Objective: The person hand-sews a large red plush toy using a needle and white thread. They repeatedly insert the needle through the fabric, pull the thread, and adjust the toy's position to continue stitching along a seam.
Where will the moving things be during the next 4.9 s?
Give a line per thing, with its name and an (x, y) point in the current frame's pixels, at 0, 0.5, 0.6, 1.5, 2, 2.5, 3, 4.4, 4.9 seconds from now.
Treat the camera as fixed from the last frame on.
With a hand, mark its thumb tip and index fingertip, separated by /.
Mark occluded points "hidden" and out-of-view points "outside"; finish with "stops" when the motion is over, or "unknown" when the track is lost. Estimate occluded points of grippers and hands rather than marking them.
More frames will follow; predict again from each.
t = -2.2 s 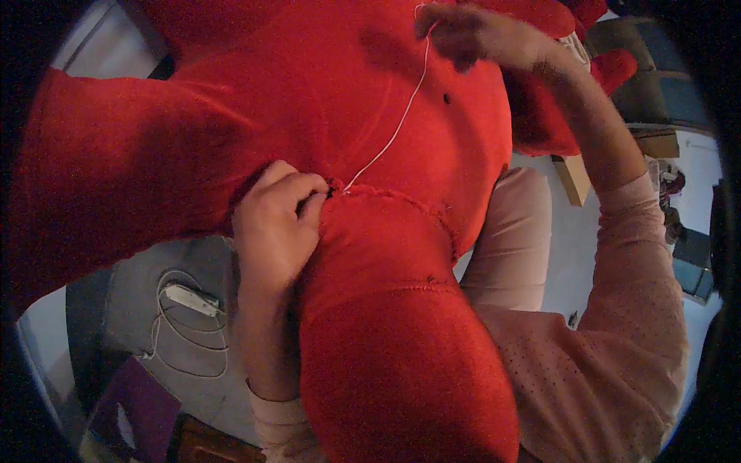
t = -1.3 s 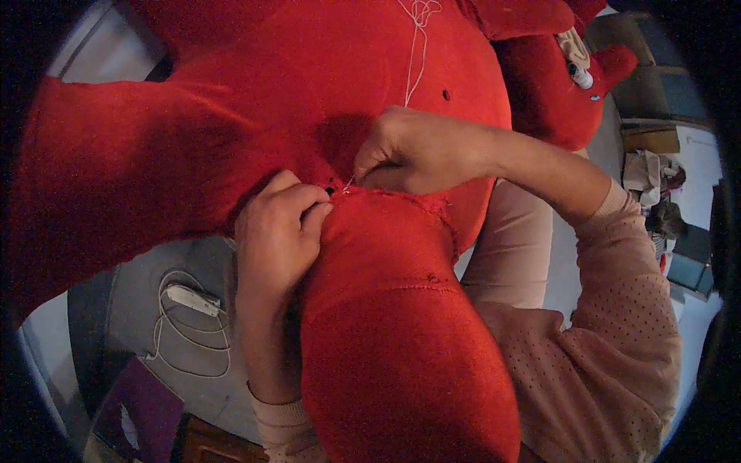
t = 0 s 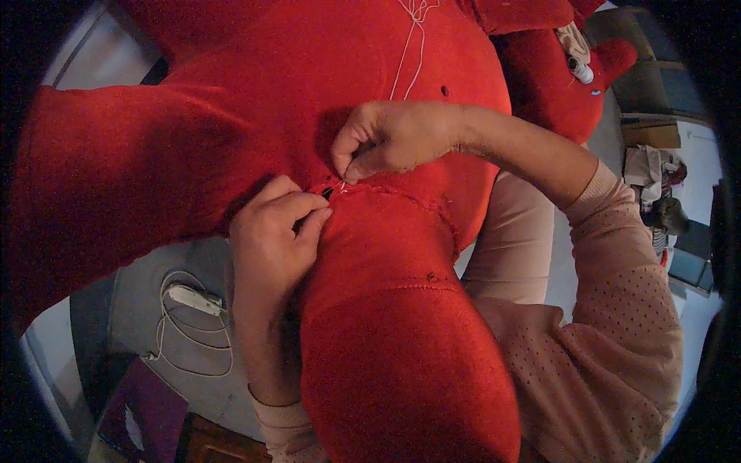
right hand: (354, 183)/(359, 186) (357, 177)/(354, 175) (356, 176)/(353, 175) (364, 164)/(368, 149) (362, 164)/(365, 152) (361, 182)/(360, 175) (351, 170)/(356, 165) (341, 169)/(342, 163) (360, 181)/(351, 171)

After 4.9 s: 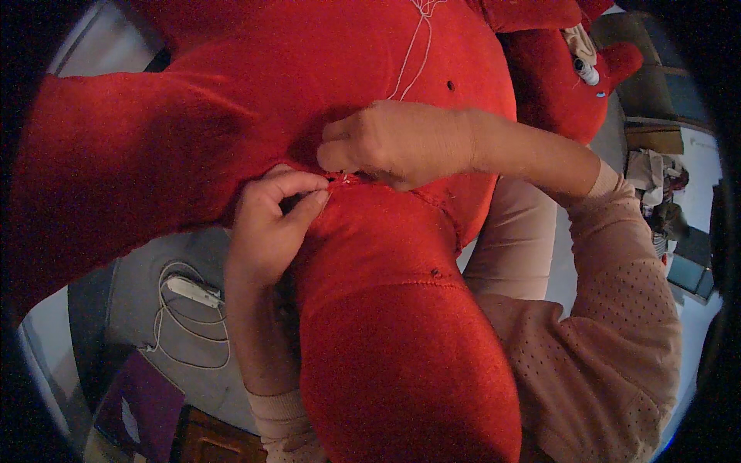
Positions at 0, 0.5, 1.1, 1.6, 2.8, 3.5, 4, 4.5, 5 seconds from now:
sewing needle with white thread: (338, 177) (317, 188) (304, 165) (347, 165) (346, 189) (339, 188) (324, 186) (321, 179) (334, 190)
left hand: (320, 197)/(322, 189) (318, 192)/(324, 179) (291, 176)/(300, 174) (314, 194)/(318, 183) (319, 196)/(316, 186) (323, 191)/(319, 185) (310, 181)/(317, 182) (303, 179)/(309, 178) (320, 201)/(318, 194)
right hand: (359, 178)/(351, 168) (348, 216)/(343, 205) unknown

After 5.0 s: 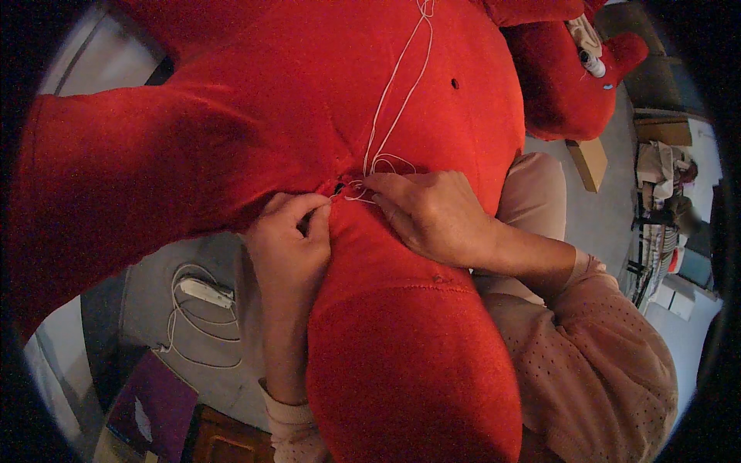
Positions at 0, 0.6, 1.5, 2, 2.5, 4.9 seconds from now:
sewing needle with white thread: (336, 196) (337, 193) (338, 190) (346, 185) (359, 170) (355, 86)
left hand: (323, 207)/(321, 200) (323, 200)/(318, 196) (321, 201)/(319, 195) (327, 192)/(324, 187) (331, 182)/(328, 177) (281, 129)/(297, 125)
right hand: (384, 206)/(373, 182) (383, 206)/(372, 183) (378, 201)/(375, 185) (380, 203)/(369, 180) (374, 160)/(369, 156) outside

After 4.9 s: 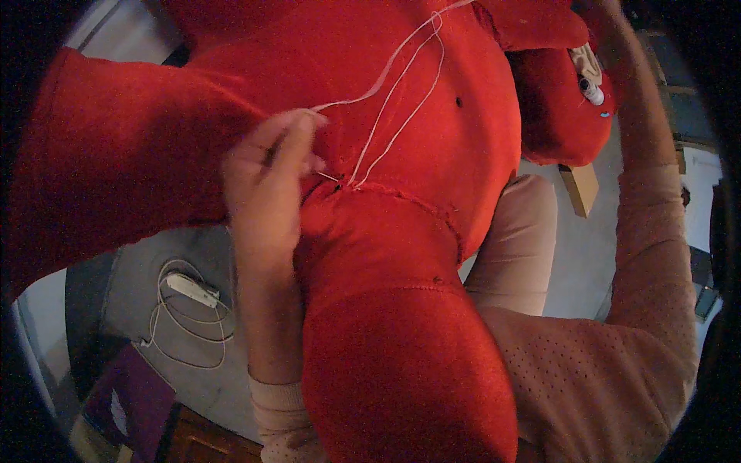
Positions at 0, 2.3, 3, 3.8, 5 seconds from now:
sewing needle with white thread: (376, 87) (431, 65) (351, 149) (345, 158) (341, 162)
left hand: (298, 121)/(311, 120) (298, 152)/(297, 144) (321, 194)/(313, 189) (329, 189)/(322, 187) (323, 189)/(317, 187)
right hand: outside outside (378, 153)/(373, 149) (371, 143)/(357, 148) (363, 147)/(360, 143)

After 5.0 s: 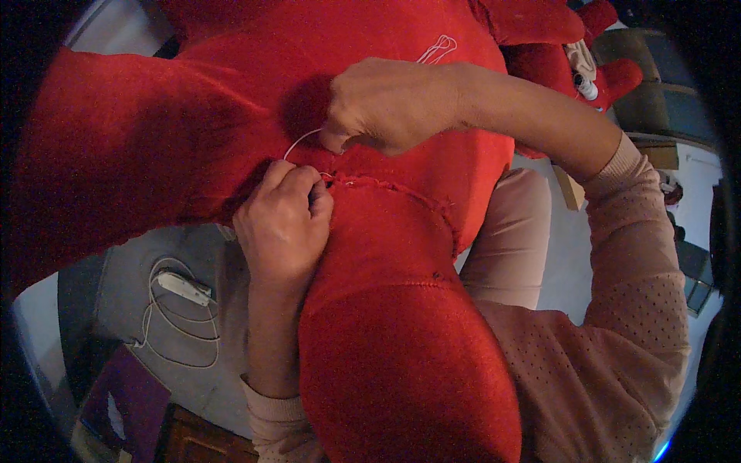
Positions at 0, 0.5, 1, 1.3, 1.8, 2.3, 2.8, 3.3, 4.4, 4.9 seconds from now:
sewing needle with white thread: (336, 156) (336, 161) (335, 166) (336, 166) (336, 163) (332, 165) (335, 169) (333, 170) (325, 182) (329, 176)
left hand: (315, 184)/(310, 182) (317, 181)/(309, 179) (315, 179)/(309, 175) (317, 181)/(312, 171) (321, 193)/(320, 177) (320, 190)/(319, 181) (324, 196)/(321, 188) (316, 200)/(310, 195) (305, 185)/(300, 181) (310, 199)/(306, 189)
right hand: (359, 140)/(356, 136) (361, 150)/(359, 144) (352, 158)/(348, 153) (354, 158)/(350, 155) (342, 157)/(344, 151) (340, 155)/(341, 148) (343, 158)/(344, 151) (344, 160)/(341, 162) (332, 175)/(337, 172) (338, 165)/(341, 163)

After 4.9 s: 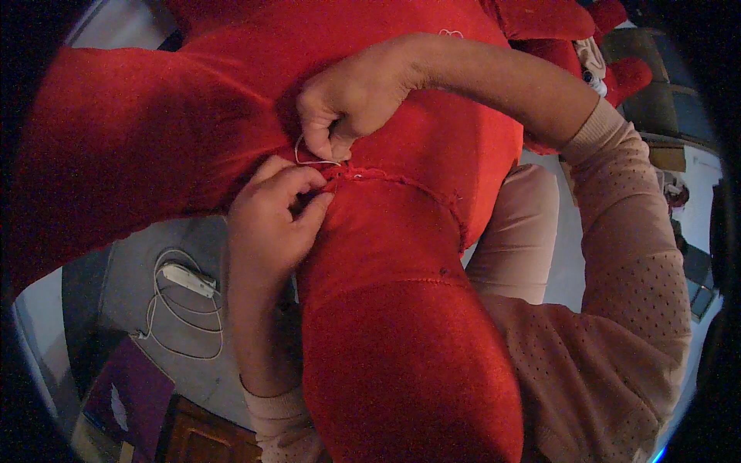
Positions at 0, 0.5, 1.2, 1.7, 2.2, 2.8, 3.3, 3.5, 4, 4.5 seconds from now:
left hand: (320, 192)/(315, 181) (318, 188)/(315, 177) (325, 188)/(319, 181) (323, 191)/(318, 181) (327, 190)/(320, 181) (321, 204)/(319, 197) (324, 200)/(327, 192) (334, 196)/(327, 189) (332, 196)/(323, 189) (334, 203)/(325, 193)
right hand: (349, 157)/(352, 154) (355, 142)/(353, 143) (353, 159)/(355, 154) (349, 158)/(357, 155) (350, 164)/(359, 164) (346, 161)/(357, 157) (350, 165)/(359, 165) (350, 164)/(360, 162) (353, 146)/(354, 141) (364, 162)/(361, 159)

